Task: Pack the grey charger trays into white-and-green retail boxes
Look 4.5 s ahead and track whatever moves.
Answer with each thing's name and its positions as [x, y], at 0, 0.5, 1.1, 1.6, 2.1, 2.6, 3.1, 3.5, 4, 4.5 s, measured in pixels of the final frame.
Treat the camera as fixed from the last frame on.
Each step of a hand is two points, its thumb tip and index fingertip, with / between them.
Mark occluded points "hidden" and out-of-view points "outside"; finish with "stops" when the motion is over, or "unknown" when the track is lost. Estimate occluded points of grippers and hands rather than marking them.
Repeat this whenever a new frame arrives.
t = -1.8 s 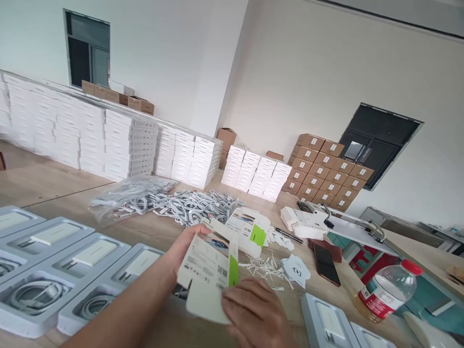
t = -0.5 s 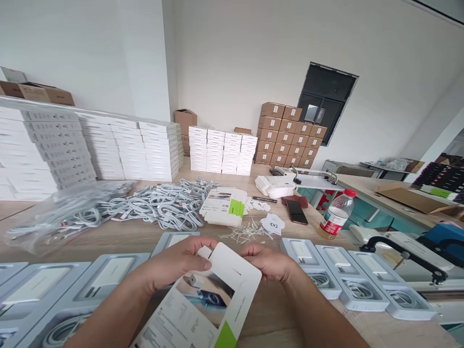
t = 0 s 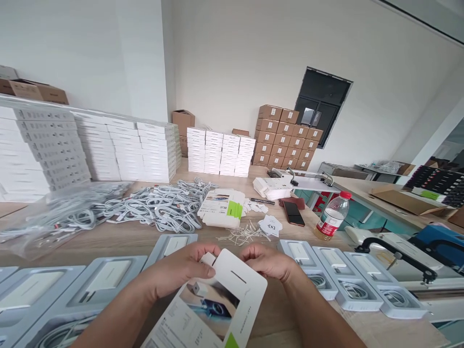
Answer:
white-and-green retail box: [208, 310] [220, 315] [235, 320] [240, 309] [240, 303] [231, 325] [234, 326] [228, 313] [217, 300] [221, 307]
white hang tab: hidden hidden hidden hidden hidden [224, 253] [237, 238] [236, 234] [225, 242] [226, 245]
white hang tab: hidden hidden hidden hidden hidden [223, 252] [234, 253] stops
right hand: [239, 270]/[239, 274] [263, 231]/[258, 228] [256, 233]/[251, 228] [251, 209]/[252, 210] [248, 209]/[251, 207] [232, 255]/[227, 257] [238, 235]/[239, 247] [239, 233]/[239, 233] [234, 245]/[226, 251] [228, 248]/[225, 261]

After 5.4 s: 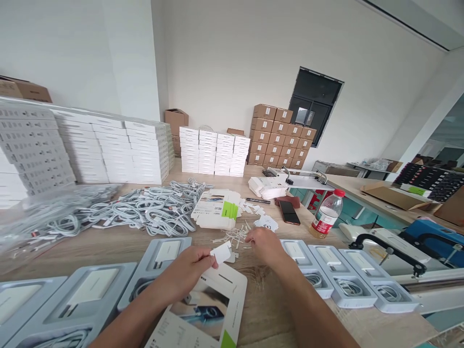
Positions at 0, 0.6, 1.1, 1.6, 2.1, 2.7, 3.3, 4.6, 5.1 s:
white-and-green retail box: [203, 311] [203, 311] [204, 293] [207, 293] [203, 289] [203, 292] [203, 289] [206, 282] [196, 274]
white hang tab: [221, 253] [221, 253] [215, 244] [217, 245] [210, 246] [210, 242] [214, 242] hidden hidden
left hand: [215, 258]/[214, 271] [216, 256]/[214, 269] [207, 244]/[204, 230] [209, 250]/[212, 237] [205, 238]/[207, 231] [206, 243]/[210, 231] [213, 246]/[209, 234] [201, 230]/[206, 218] [188, 231]/[218, 231]
right hand: [254, 241]/[243, 243] [236, 234]/[230, 225] [231, 239]/[225, 241] [230, 239]/[223, 242] [224, 251]/[219, 245] [225, 249]/[217, 248] [222, 248]/[222, 231] [235, 236]/[237, 233] [229, 234]/[230, 226]

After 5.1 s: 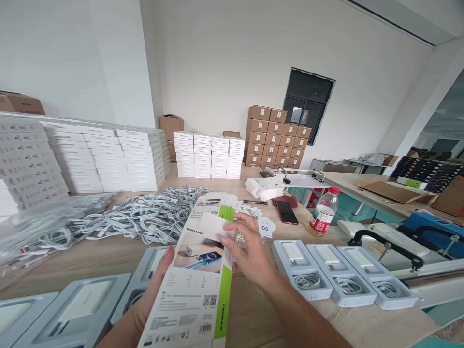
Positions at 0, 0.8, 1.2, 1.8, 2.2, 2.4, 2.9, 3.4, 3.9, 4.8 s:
white-and-green retail box: [190, 282] [201, 259] [211, 267] [195, 293] [197, 295] [204, 297] [204, 295] [195, 286] [197, 299] [124, 204]
white hang tab: hidden hidden hidden hidden hidden hidden [226, 242] [212, 231] [220, 244] hidden
left hand: [180, 239]/[213, 236] [197, 233]/[191, 226] [200, 236]/[189, 215] [199, 244]/[205, 235] [201, 246]/[209, 236] [204, 254]/[212, 241] [208, 251]/[205, 229] [193, 236]/[193, 228] [199, 256]/[204, 239] [101, 221]/[109, 210]
right hand: [224, 239]/[225, 231] [221, 241]/[211, 255] [228, 235]/[228, 213] [228, 236]/[226, 232] [227, 239]/[229, 243] [230, 234]/[232, 238] [223, 248]/[229, 248] [225, 239]/[215, 233] [221, 243]/[218, 249] [224, 254]/[219, 247]

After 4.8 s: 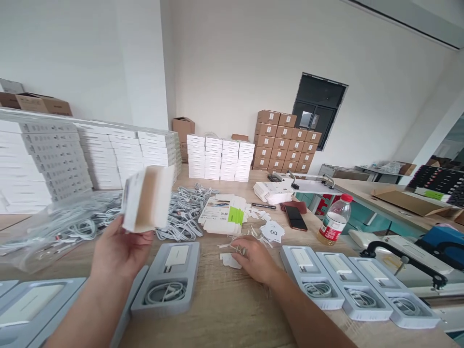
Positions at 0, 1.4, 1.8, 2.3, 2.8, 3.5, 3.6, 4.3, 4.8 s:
white-and-green retail box: [147, 199] [203, 222] [206, 227] [188, 203] [185, 203] [214, 225] [217, 225] [243, 236] [226, 244]
grey tray with charger and cable: [169, 276] [169, 276] [169, 276] [165, 285] [184, 310] [267, 215] [264, 216] hidden hidden
small white card with black logo: [273, 231] [259, 222] [237, 233] hidden hidden hidden hidden hidden hidden
left hand: [128, 214]/[135, 204] [179, 223]/[181, 221] [186, 226]/[188, 223] [165, 218]/[170, 213] [167, 221]/[167, 215] [200, 238]/[192, 232] [204, 239]/[196, 233] [199, 241]/[220, 241] [211, 242]/[207, 230]
right hand: [235, 253]/[230, 247] [270, 217]/[267, 214] [248, 237]/[238, 236] [181, 300]/[177, 266] [196, 327]/[188, 273] [264, 221]/[273, 206] [261, 223]/[270, 208] [259, 225]/[259, 212] [242, 232]/[238, 230]

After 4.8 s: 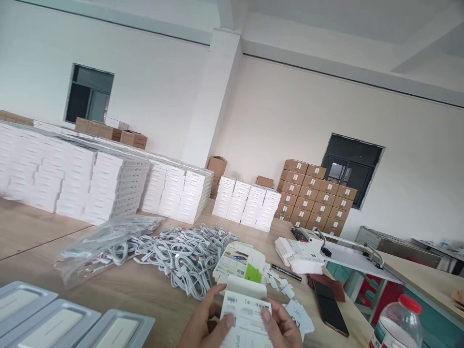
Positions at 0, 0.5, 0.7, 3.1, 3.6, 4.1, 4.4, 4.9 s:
white-and-green retail box: [245, 317] [249, 334] [249, 342] [78, 288] [10, 282] outside stops
left hand: [231, 310]/[228, 287] [233, 324]/[239, 300] [237, 326]/[243, 305] outside/[56, 274] unknown
right hand: [266, 307]/[260, 299] [263, 316]/[256, 305] [261, 320]/[258, 318] unknown

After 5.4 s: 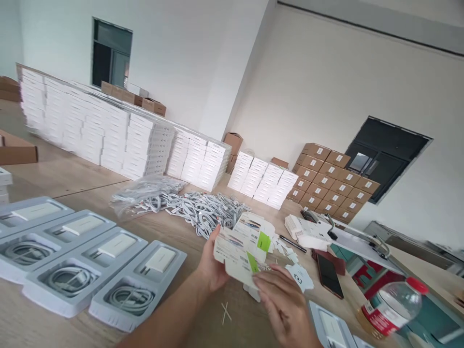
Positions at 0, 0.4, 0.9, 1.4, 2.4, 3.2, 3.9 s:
white-and-green retail box: [239, 258] [254, 304] [244, 326] [243, 331] [249, 337] [243, 345] [247, 331]
white hang tab: [259, 287] [259, 287] [259, 287] [259, 287] [259, 287] [259, 281] [263, 274]
left hand: [225, 230]/[241, 240] [250, 285]/[268, 271] [256, 290]/[255, 280] [254, 298]/[253, 299] [256, 308]/[255, 309] [246, 324]/[255, 309] [257, 270]/[252, 288]
right hand: [264, 293]/[252, 279] [282, 271]/[276, 255] [271, 296]/[268, 297] [267, 294]/[259, 305] [299, 283]/[297, 269] [262, 291]/[259, 288] [264, 279]/[254, 280]

